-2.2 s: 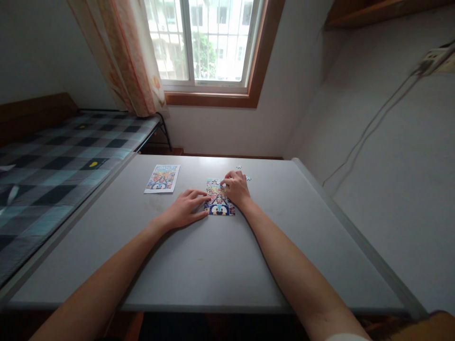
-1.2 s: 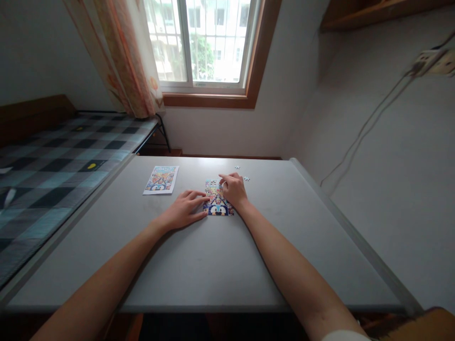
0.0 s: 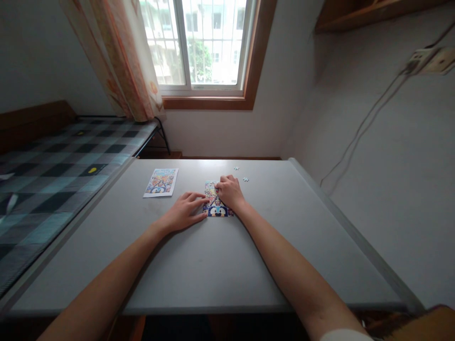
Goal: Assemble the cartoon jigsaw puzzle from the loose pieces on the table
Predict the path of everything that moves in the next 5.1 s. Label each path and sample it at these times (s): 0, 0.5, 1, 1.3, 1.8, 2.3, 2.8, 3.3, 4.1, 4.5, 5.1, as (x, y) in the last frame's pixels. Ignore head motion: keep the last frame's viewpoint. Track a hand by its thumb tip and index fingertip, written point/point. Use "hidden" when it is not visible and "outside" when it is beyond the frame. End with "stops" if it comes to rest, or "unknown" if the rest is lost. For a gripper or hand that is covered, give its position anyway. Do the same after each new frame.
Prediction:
small light blue jigsaw piece: (237, 169) (237, 169) (237, 169) (237, 169) (237, 169) (237, 169) (237, 169) (236, 172) (235, 179) (233, 179) (245, 169)
right hand: (218, 186)/(214, 190) (220, 185)/(214, 186) (220, 186)/(214, 186) (245, 174)/(240, 170) (245, 178)/(246, 176) (244, 178)/(244, 175) (233, 175)/(237, 169) (234, 176)/(234, 176) (233, 179)/(236, 179) (234, 178)/(235, 178) (246, 167)/(246, 168)

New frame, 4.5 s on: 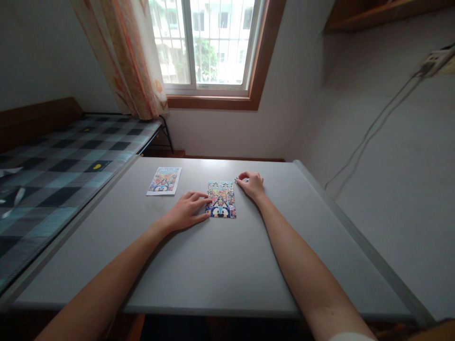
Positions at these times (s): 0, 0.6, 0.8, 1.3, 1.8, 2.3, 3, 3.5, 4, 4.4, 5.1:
small light blue jigsaw piece: (237, 180) (250, 170) (248, 170) (247, 171) (245, 172) (245, 172) (219, 183) (219, 186) stops
right hand: (238, 179)/(239, 179) (250, 168)/(250, 169) (250, 169)/(250, 169) (249, 170)/(247, 169) (248, 170)/(246, 170) (247, 171)/(245, 170) (221, 182)/(218, 183) (220, 185)/(218, 186) stops

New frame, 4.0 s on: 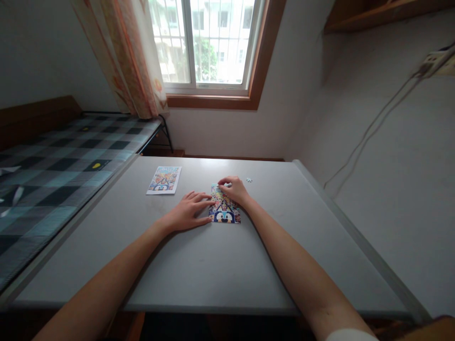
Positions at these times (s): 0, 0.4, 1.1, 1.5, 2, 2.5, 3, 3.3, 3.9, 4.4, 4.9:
right hand: (220, 186)/(218, 185) (219, 186)/(218, 186) (218, 186)/(217, 187) (229, 184)/(219, 183) (225, 187)/(218, 190) (226, 185)/(219, 187) (224, 187)/(217, 189) (225, 185)/(217, 185) (225, 185)/(218, 187) (227, 184)/(218, 182) (221, 188)/(217, 192)

